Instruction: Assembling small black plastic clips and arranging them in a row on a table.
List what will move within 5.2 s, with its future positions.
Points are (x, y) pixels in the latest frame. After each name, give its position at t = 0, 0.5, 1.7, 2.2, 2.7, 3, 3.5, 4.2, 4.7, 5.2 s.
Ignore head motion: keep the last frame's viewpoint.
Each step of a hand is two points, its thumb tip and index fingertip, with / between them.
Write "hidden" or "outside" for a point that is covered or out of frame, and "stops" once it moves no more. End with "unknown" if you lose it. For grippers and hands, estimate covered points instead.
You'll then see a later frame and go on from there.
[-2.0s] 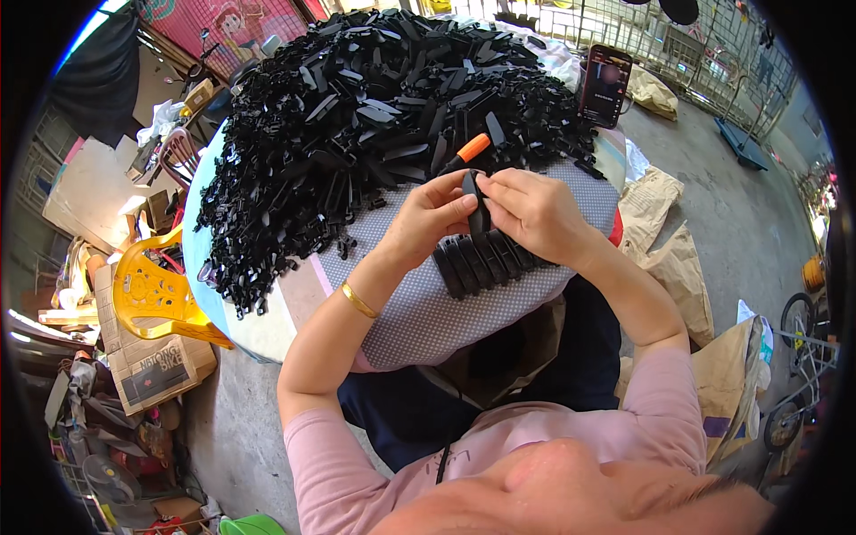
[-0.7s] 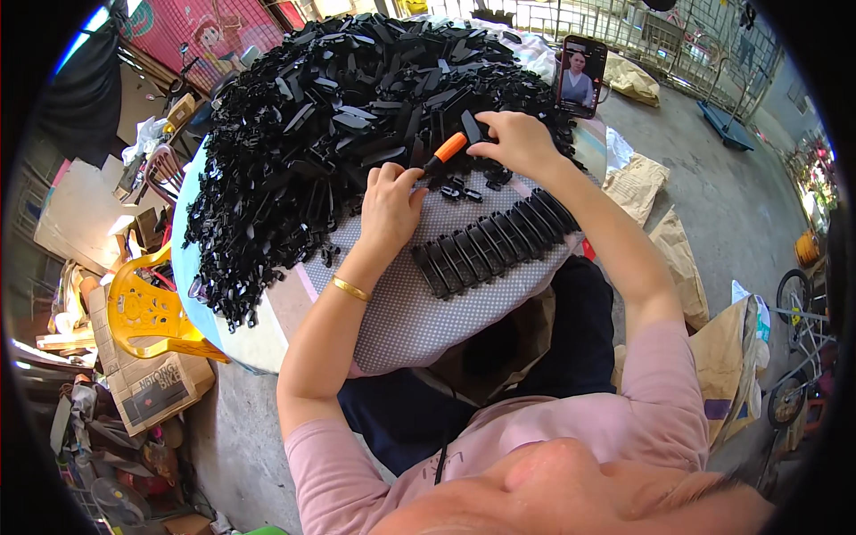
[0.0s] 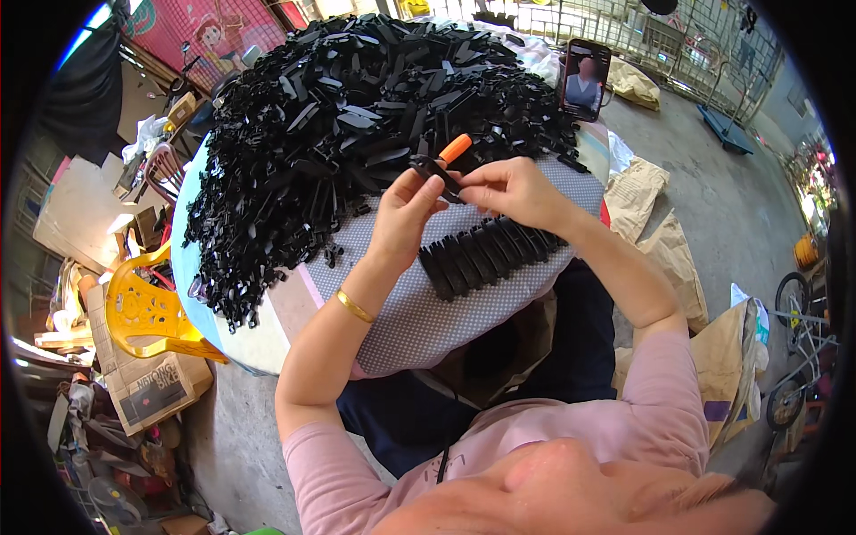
black plastic clip: (439, 179) (420, 188) (456, 204) (449, 207) (552, 165) (572, 201) stops
black plastic clip: hidden hidden hidden hidden hidden hidden (374, 160) (435, 178) (459, 204) (457, 206)
small black clip insert: hidden hidden hidden hidden hidden hidden hidden (500, 136) (466, 165) hidden
left hand: (435, 177)/(441, 164) (405, 164)/(430, 164) (456, 191)/(464, 172) (448, 188)/(456, 167) (394, 179)/(403, 163) (354, 184)/(363, 170) (366, 166)/(369, 153) (425, 176)/(443, 155) (452, 190)/(464, 163) (456, 196)/(460, 161)
right hand: (472, 191)/(463, 181) (524, 172)/(527, 164) (475, 182)/(470, 166) (463, 210)/(457, 185) (567, 178)/(563, 149) (573, 197)/(569, 179) (543, 155)/(539, 142) (505, 147)/(501, 143) (472, 171)/(467, 159) (467, 196)/(461, 174)

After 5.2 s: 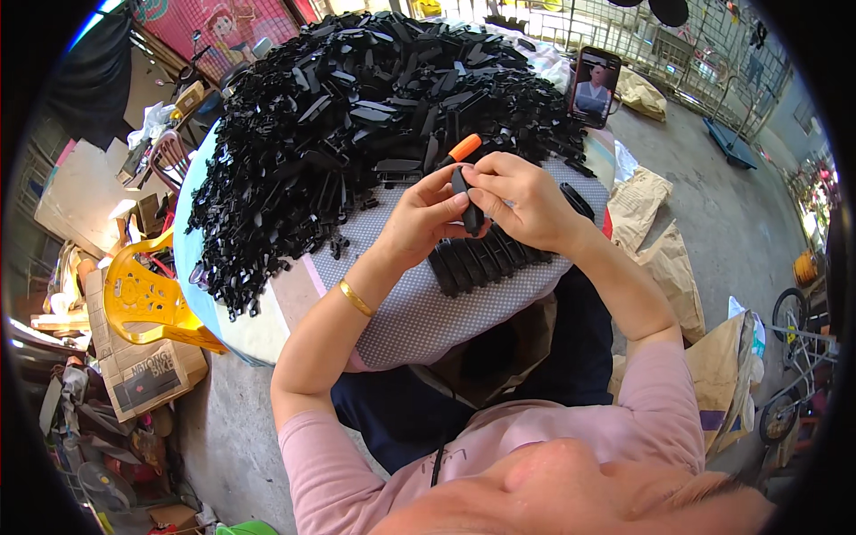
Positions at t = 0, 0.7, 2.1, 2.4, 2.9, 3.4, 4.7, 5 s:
black plastic clip: (468, 201) (597, 180) (588, 199) stops
black plastic clip: hidden hidden (453, 149) (446, 181) (453, 183) (469, 192) (533, 178) (595, 175)
small black clip insert: hidden hidden hidden hidden (498, 168) (477, 161) hidden hidden
left hand: (465, 194)/(469, 160) (449, 174)/(448, 158) (457, 186)/(452, 159) (452, 178)/(455, 172) (452, 180)/(456, 164) (455, 180)/(469, 166) (468, 191)/(472, 166) (402, 174)/(401, 153)
right hand: (476, 194)/(471, 172) (593, 193)/(591, 168) (528, 162)/(532, 159) (536, 175)/(539, 168) (497, 168)/(493, 160) (486, 164)/(478, 156) (538, 193)/(532, 157) (601, 188)/(601, 166)

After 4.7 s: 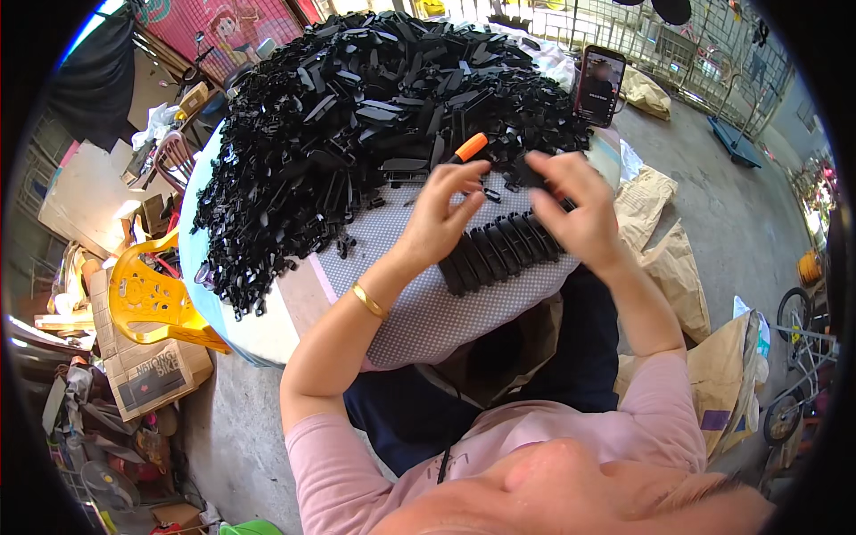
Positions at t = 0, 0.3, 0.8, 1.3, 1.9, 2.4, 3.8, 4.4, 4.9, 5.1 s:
black plastic clip: (538, 177) (600, 173) (596, 180) (598, 185) (598, 185) hidden hidden hidden hidden hidden
black plastic clip: hidden hidden (408, 170) (386, 171) (383, 161) (446, 184) (459, 194) (409, 258) (431, 273) (431, 273)
left hand: (473, 190)/(477, 165) (407, 173)/(405, 152) (406, 178)/(394, 164) (392, 175)/(384, 157) (396, 162)/(383, 150) (431, 165)/(456, 161) (452, 176)/(461, 158) (400, 173)/(387, 171) (398, 162)/(392, 149) (414, 167)/(411, 154)
right hand: (543, 191)/(537, 156) (606, 187)/(606, 164) (596, 181)/(594, 176) (385, 417)/(376, 390) (528, 326)/(497, 301) (553, 178)/(557, 169) (463, 203)/(462, 169) (417, 274)/(417, 256) (505, 174)/(506, 170) (508, 178)/(509, 170)

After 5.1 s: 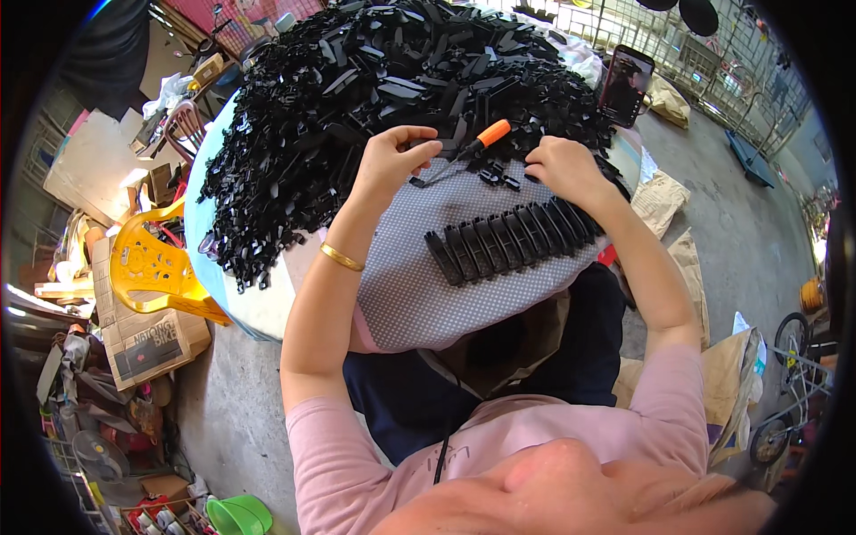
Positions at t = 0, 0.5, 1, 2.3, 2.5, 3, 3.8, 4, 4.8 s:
black plastic clip: (420, 144) (456, 155) (480, 175) (422, 245) (421, 251) (430, 263) stops
black plastic clip: hidden hidden hidden hidden hidden hidden (452, 138) (462, 159) (474, 171)
left hand: (435, 148)/(433, 135) (453, 159)/(455, 139) (467, 155)/(482, 142) (399, 145)/(393, 136) (380, 139)/(367, 112) (371, 156)/(372, 131) (443, 149)/(442, 116) (452, 148)/(467, 129) (466, 159)/(480, 141)
right hand: (528, 169)/(530, 161) (528, 159)/(524, 152) (490, 153)/(487, 142) (424, 272)/(427, 247) (423, 266)/(439, 244) (560, 166)/(555, 160) (495, 161)/(498, 153) (491, 156)/(495, 146) (469, 185)/(480, 146)

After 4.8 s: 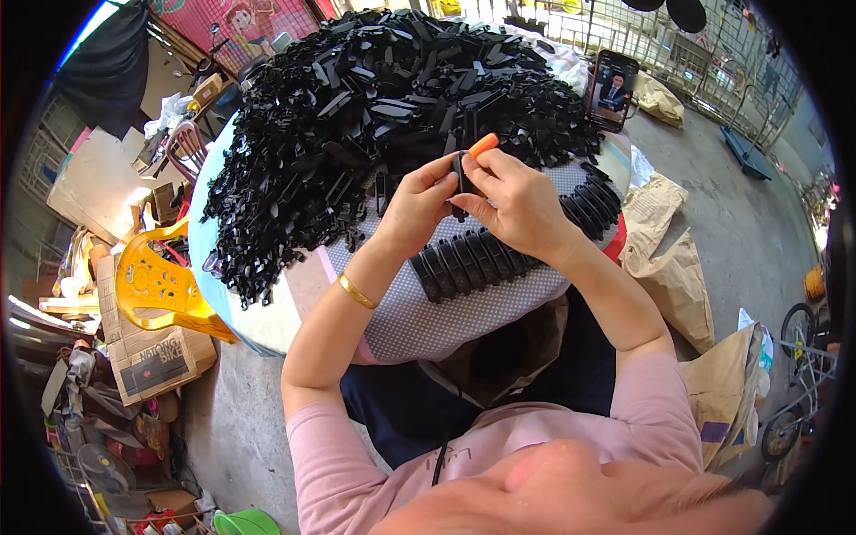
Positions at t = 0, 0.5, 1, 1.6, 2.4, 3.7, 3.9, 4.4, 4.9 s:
black plastic clip: (461, 185) (408, 243) (398, 270) (411, 283) stops
black plastic clip: hidden hidden (387, 173) (436, 174) (447, 179) (448, 172) (439, 183) (418, 244) (402, 296)
left hand: (455, 173)/(469, 155) (388, 150)/(386, 148) (389, 181)/(371, 180) (431, 153)/(446, 152) (448, 162)/(459, 153) (442, 155)/(452, 142) (417, 139)/(442, 153) (386, 159)/(375, 154) (399, 170)/(385, 173)
right hand: (458, 198)/(468, 160) (409, 252)/(401, 215) (394, 303)/(398, 276) (541, 166)/(542, 152) (471, 164)/(472, 149) (452, 184)/(453, 148) (436, 193)/(434, 149) (389, 294)/(394, 280) (404, 324)/(379, 287)

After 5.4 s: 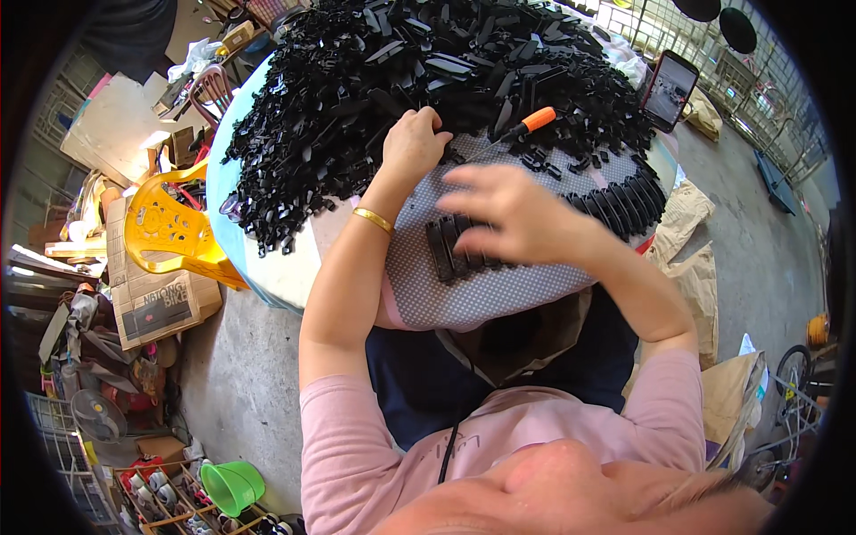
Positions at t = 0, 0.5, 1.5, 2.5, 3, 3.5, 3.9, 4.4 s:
black plastic clip: hidden (451, 133) (538, 129) (525, 133) (439, 173) (421, 252) stops
small black clip insert: hidden hidden hidden hidden hidden (527, 192) (522, 184) (463, 133)
left hand: (440, 135)/(430, 128) (449, 129)/(433, 111) (503, 132)/(519, 133) (517, 132)/(524, 116) (425, 171)/(432, 156) (406, 244)/(403, 217) (408, 244)/(410, 227) (434, 127)/(418, 115)
right hand: (470, 238)/(455, 201) (590, 163)/(593, 153) (549, 133)/(549, 125) (526, 133)/(529, 113) (537, 189)/(531, 177) (534, 194)/(528, 186) (530, 186)/(529, 176) (478, 143)/(465, 128)

